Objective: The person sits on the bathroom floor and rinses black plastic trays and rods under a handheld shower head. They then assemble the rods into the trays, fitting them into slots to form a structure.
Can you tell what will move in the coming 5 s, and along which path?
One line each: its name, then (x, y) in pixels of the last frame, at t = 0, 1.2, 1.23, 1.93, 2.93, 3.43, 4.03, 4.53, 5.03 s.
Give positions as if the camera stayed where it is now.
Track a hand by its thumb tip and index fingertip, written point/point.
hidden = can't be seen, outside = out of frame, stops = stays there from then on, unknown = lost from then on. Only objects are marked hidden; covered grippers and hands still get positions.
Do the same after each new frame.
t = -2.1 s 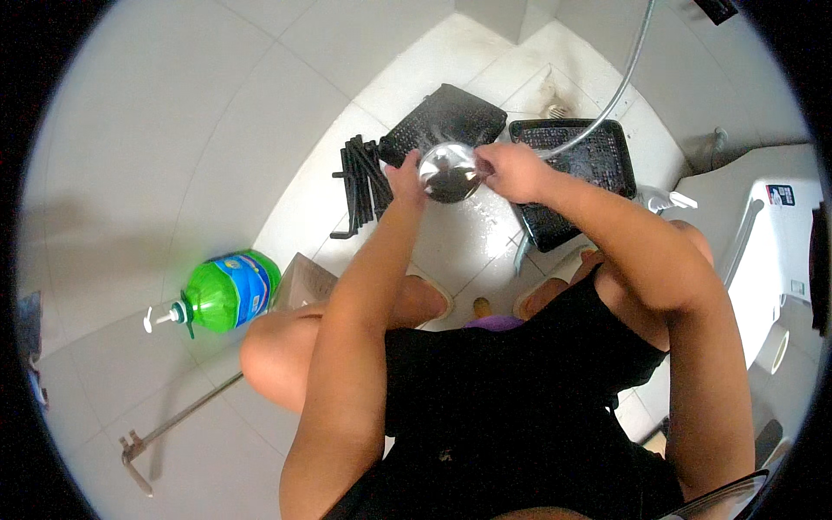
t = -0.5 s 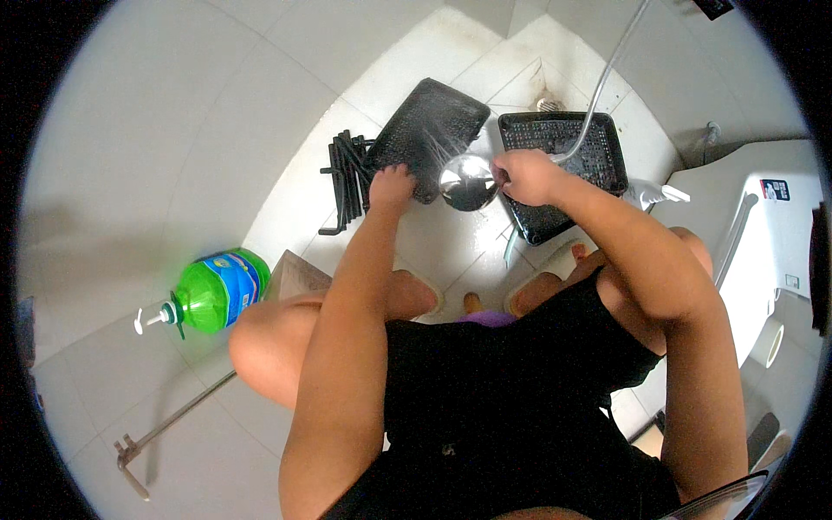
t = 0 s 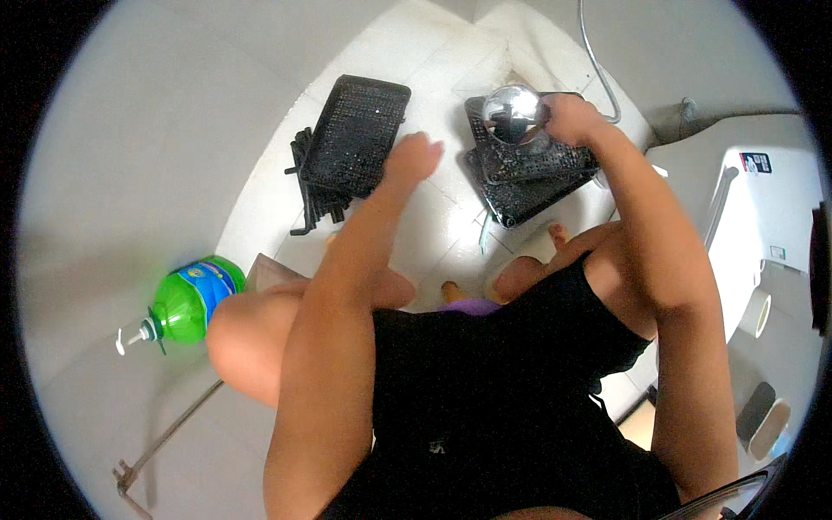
chrome handheld shower head: (512, 114) (479, 150) (480, 150) (495, 106) (466, 125) (478, 126) (489, 126) (500, 120) (518, 128)
black perforated plastic tray: (530, 151) (457, 65) (457, 65) (470, 62) (476, 62) (478, 84) (480, 82) (466, 82) (485, 79)
left hand: (439, 147)/(421, 149) (431, 103)/(408, 80) (431, 103)/(409, 79) (440, 106)/(421, 83) (454, 108)/(436, 82) (448, 139)/(448, 96) (451, 134)/(456, 97) (435, 130)/(443, 97) (506, 165)/(482, 125)
right hand: (548, 125)/(543, 115) (522, 158)/(514, 152) (524, 158)/(516, 152) (535, 129)/(530, 123) (510, 145)/(510, 138) (517, 146)/(519, 140) (527, 145)/(525, 140) (535, 142)/(533, 138) (555, 146)/(551, 141)

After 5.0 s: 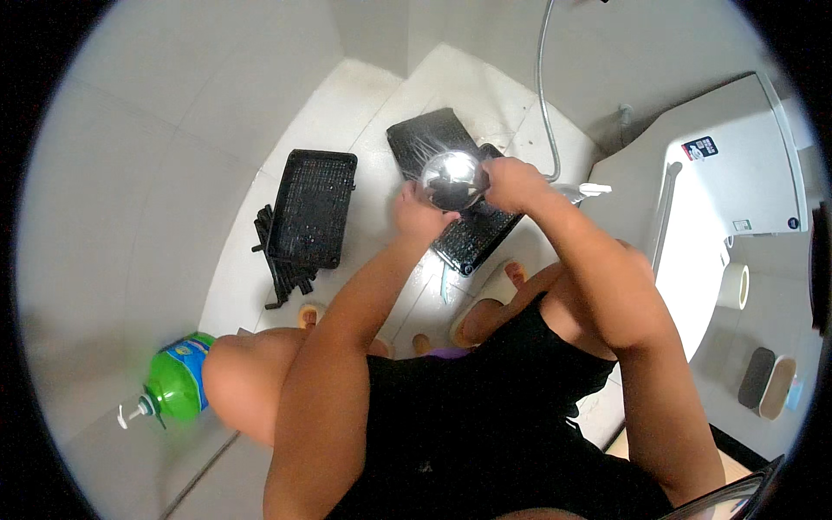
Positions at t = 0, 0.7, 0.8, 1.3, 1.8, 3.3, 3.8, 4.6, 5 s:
chrome handheld shower head: (452, 181) (443, 140) (446, 128) (444, 123) (447, 132) (391, 138) (451, 95) (405, 161) (394, 180)
black perforated plastic tray: (430, 140) (430, 140) (430, 140) (430, 140) (430, 140) (430, 140) (437, 155) (433, 96) (391, 124)
left hand: (451, 215)/(421, 182) (414, 149)/(445, 139) (424, 141)/(466, 132) (423, 125)/(452, 132) (433, 132)/(462, 140) (377, 124)/(395, 114) (444, 180)/(425, 182) (450, 157)/(425, 123) (415, 182)/(401, 165)
right hand: (489, 191)/(487, 185) (464, 171)/(470, 162) (476, 159)/(483, 148) unknown

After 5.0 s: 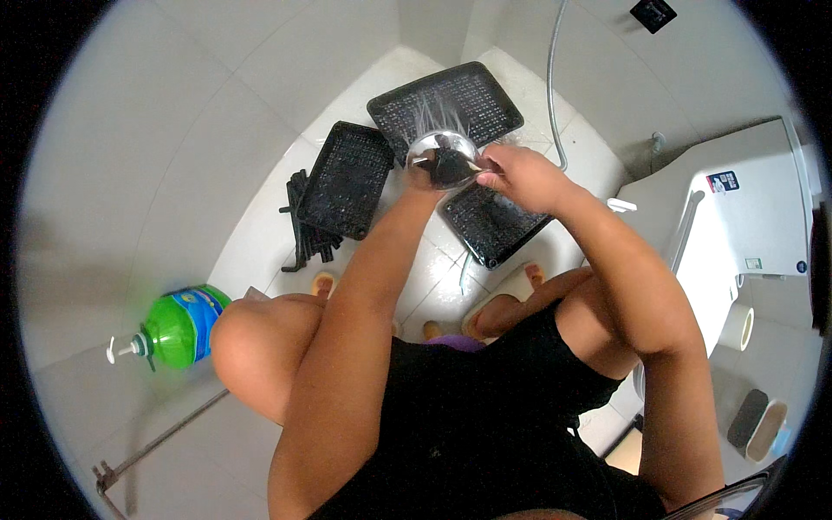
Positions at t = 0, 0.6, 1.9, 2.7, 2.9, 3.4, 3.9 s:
chrome handheld shower head: (442, 160) (450, 152) (480, 182) (469, 198) (471, 184) (487, 185) (469, 180)
black perforated plastic tray: (446, 110) (430, 108) (362, 162) stops
black plastic tray with caster wheels: (495, 218) (495, 218) (484, 148) (460, 147) (459, 144) (489, 116) (469, 135)
left hand: (454, 172)/(443, 154) (436, 163)/(436, 148) (446, 198)/(449, 193) (444, 209)/(440, 199) (446, 206)/(441, 200) (481, 158)/(475, 148) (466, 166)/(459, 153)
right hand: (482, 179)/(486, 163) (486, 174)/(492, 160) (516, 195)/(521, 185) (510, 206)/(512, 190) (510, 196)/(514, 181) (516, 194)/(521, 180) (511, 191)/(514, 177)

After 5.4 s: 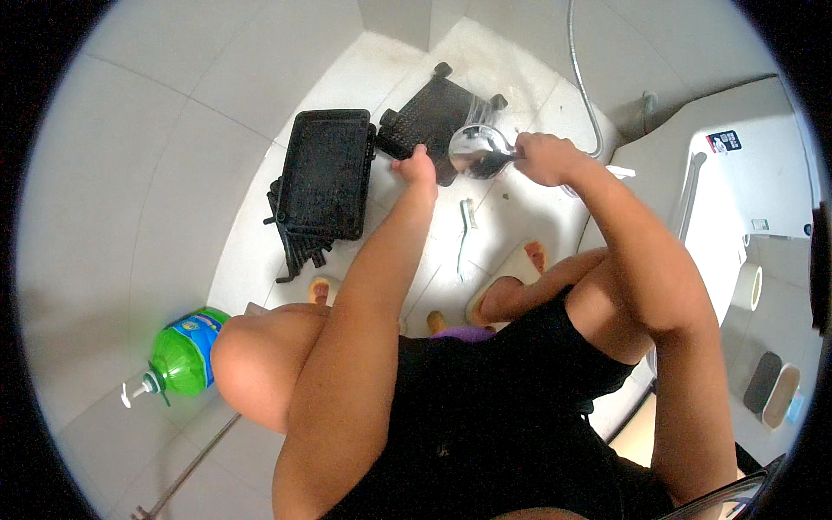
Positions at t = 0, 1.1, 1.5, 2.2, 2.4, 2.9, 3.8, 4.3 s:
chrome handheld shower head: (478, 152) (446, 184) (456, 196) (397, 142) (472, 158) (463, 168) (476, 198) (478, 191)
black plastic tray with caster wheels: (437, 122) (433, 139) (439, 140) (397, 85) (449, 117) (437, 134) (434, 140) (447, 142)
left hand: (425, 145)/(402, 160) (413, 175)/(410, 186) (409, 165)/(408, 177) (408, 131)/(403, 107) (470, 180)/(481, 163) (463, 198)/(463, 183) (447, 204)/(448, 189) (459, 193)/(454, 188)
right hand: (519, 165)/(526, 155) (488, 189)/(485, 178) (498, 199)/(491, 189) (451, 152)/(449, 135) (519, 175)/(519, 162) (509, 178)/(505, 167) (519, 200)/(509, 188) (525, 200)/(520, 190)

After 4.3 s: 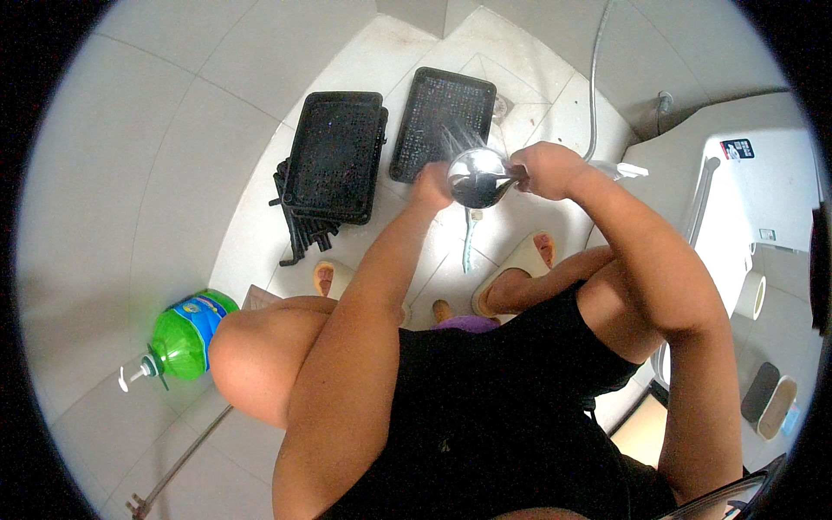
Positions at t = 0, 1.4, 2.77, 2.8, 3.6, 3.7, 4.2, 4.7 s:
chrome handheld shower head: (477, 177) (440, 198) (446, 165) (447, 166) (492, 141) (505, 139) (454, 159) (489, 184)
black plastic tray with caster wheels: (443, 126) (409, 106) (439, 110) (440, 111) (436, 121) (436, 121) (462, 82) (425, 75)
left hand: (456, 178)/(450, 174) (391, 152)/(397, 160) (420, 161)/(419, 138) (422, 161)/(420, 138) (423, 158)/(427, 140) (421, 158)/(426, 140) (447, 114)/(432, 93) (418, 114)/(405, 112)
right hand: (526, 187)/(521, 176) (489, 188)/(477, 177) (499, 173)/(491, 160) (499, 173)/(492, 160) (536, 151)/(531, 143) (549, 145)/(546, 139) (506, 162)/(501, 153) (535, 186)/(529, 179)

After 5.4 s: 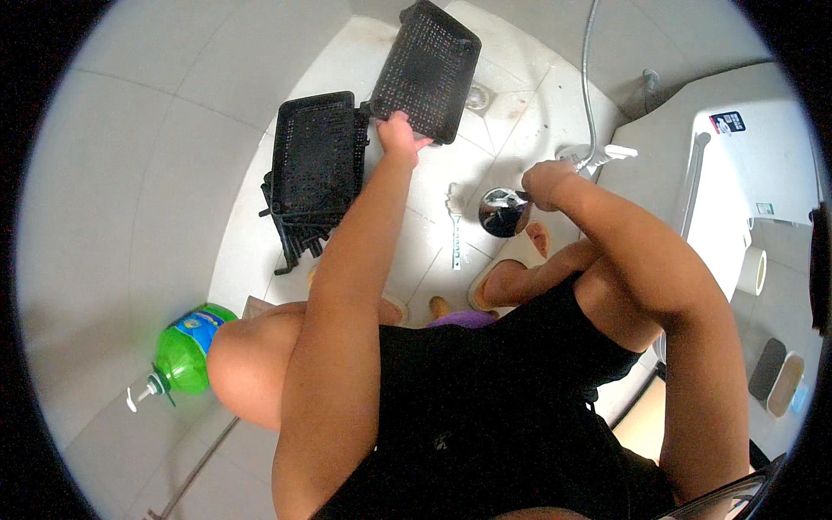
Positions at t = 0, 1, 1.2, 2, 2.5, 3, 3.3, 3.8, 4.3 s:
chrome handheld shower head: (503, 212) (540, 189) (545, 197) (642, 156) (636, 154) (612, 168) (551, 207) (498, 223) (449, 263)
black plastic tray with caster wheels: (425, 73) (401, 117) (398, 122) (395, 112) (390, 112) (400, 131) (400, 146) (424, 163) (431, 157)
left hand: (406, 113)/(391, 106) (385, 165)/(377, 159) (380, 170)/(379, 162) (377, 158)/(376, 152) (373, 157)/(369, 156) (378, 173)/(369, 172) (381, 187)/(379, 183) (394, 205)/(396, 203) (401, 193)/(396, 199)
right hand: (545, 200)/(539, 191) (571, 181)/(571, 177) (570, 188)/(571, 184) (658, 135)/(658, 118) (645, 135)/(645, 110) (624, 139)/(624, 124) (584, 180)/(577, 172) (548, 207)/(539, 206) (499, 233)/(485, 232)

